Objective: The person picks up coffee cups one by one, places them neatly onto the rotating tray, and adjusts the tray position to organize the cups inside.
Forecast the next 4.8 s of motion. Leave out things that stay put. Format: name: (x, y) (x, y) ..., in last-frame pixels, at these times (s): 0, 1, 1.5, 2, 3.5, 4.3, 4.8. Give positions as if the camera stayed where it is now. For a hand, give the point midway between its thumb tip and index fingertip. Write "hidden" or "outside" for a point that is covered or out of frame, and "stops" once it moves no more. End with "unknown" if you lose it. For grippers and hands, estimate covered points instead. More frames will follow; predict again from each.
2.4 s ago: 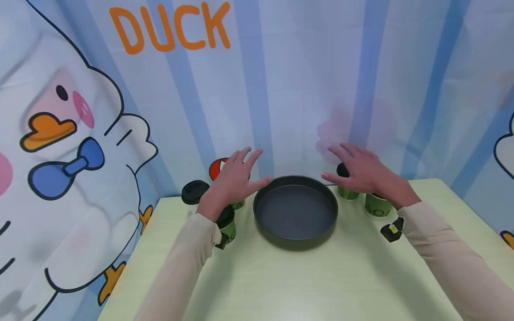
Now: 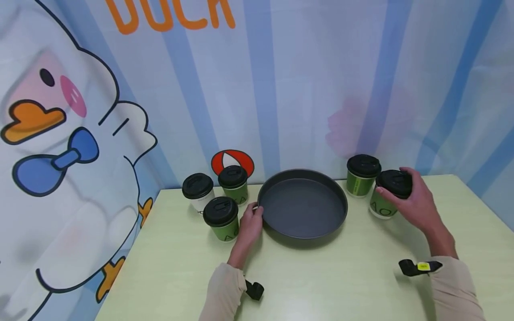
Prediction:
green coffee cup with black lid: (390, 193) (321, 201) (303, 212) (297, 213) (288, 213) (278, 208) (273, 204)
right hand: (382, 176) (313, 186) (294, 198) (288, 203) (335, 209) (336, 202) (336, 208)

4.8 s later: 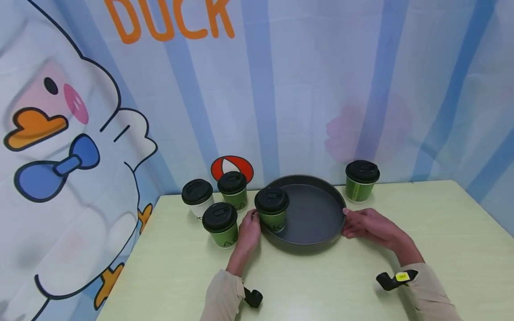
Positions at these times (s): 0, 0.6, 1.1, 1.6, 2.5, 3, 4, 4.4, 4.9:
green coffee cup with black lid: (272, 210) (270, 203) (270, 197) (270, 193) (267, 190) stops
green coffee cup with black lid: (361, 181) (361, 181) (361, 181) (361, 181) (361, 181) (358, 180) (358, 173) (340, 171) (306, 200)
right hand: (335, 213) (335, 212) (336, 211) (336, 214) (364, 179) (351, 167) (348, 163) (331, 161) (299, 185)

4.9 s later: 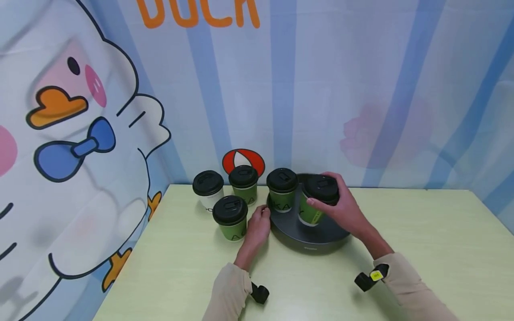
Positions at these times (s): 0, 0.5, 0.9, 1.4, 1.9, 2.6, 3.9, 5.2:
green coffee cup with black lid: (282, 190) (282, 190) (282, 190) (282, 190) (282, 190) (286, 180) (305, 177) (316, 178)
green coffee cup with black lid: (317, 200) (299, 211) (292, 212) (291, 211) (291, 213) (286, 211) (281, 192) (286, 185)
right hand: (312, 184) (291, 198) (284, 201) (290, 201) (343, 186) (345, 209) stops

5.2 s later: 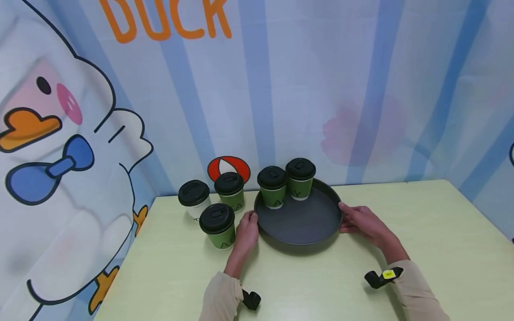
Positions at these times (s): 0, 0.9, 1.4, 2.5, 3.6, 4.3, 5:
green coffee cup with black lid: (218, 226) (218, 226) (218, 226) (222, 225) (248, 206) (266, 203) (273, 209)
left hand: (255, 207) (254, 207) (256, 200) (227, 209) (248, 193) (265, 189) (272, 196)

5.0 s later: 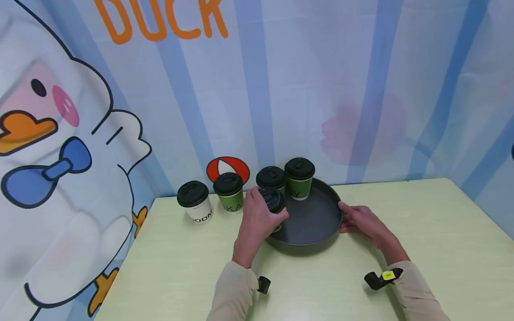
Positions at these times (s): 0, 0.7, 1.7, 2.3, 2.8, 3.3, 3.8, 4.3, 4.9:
green coffee cup with black lid: (300, 178) (300, 178) (307, 179) (313, 182) (319, 185) (324, 188) stops
green coffee cup with black lid: (271, 183) (271, 183) (278, 182) (284, 180) (288, 179) (294, 178) stops
green coffee cup with black lid: (272, 210) (271, 211) (267, 206) (265, 201) (264, 196) (266, 192) (267, 191) stops
left hand: (271, 196) (267, 189) (255, 211) (256, 211) (257, 211) (256, 211) (257, 211) (246, 202) (197, 183)

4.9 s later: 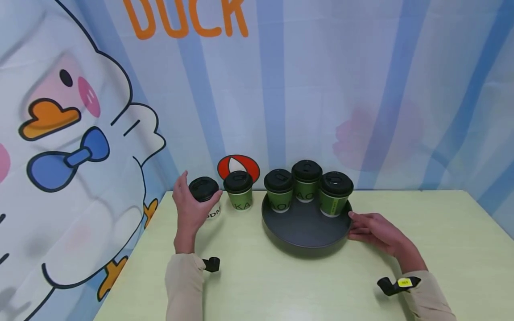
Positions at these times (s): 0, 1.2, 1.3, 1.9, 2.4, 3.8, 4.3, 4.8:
green coffee cup with black lid: (279, 191) (279, 191) (279, 191) (279, 191) (279, 191) (279, 191) (279, 191) (285, 180)
white coffee cup with black lid: (206, 198) (199, 188) (203, 182) (258, 189) (276, 202) (283, 216) (283, 216) (279, 211)
left hand: (207, 180) (203, 174) (207, 169) (257, 174) (276, 185) (260, 193) (265, 206) (265, 207)

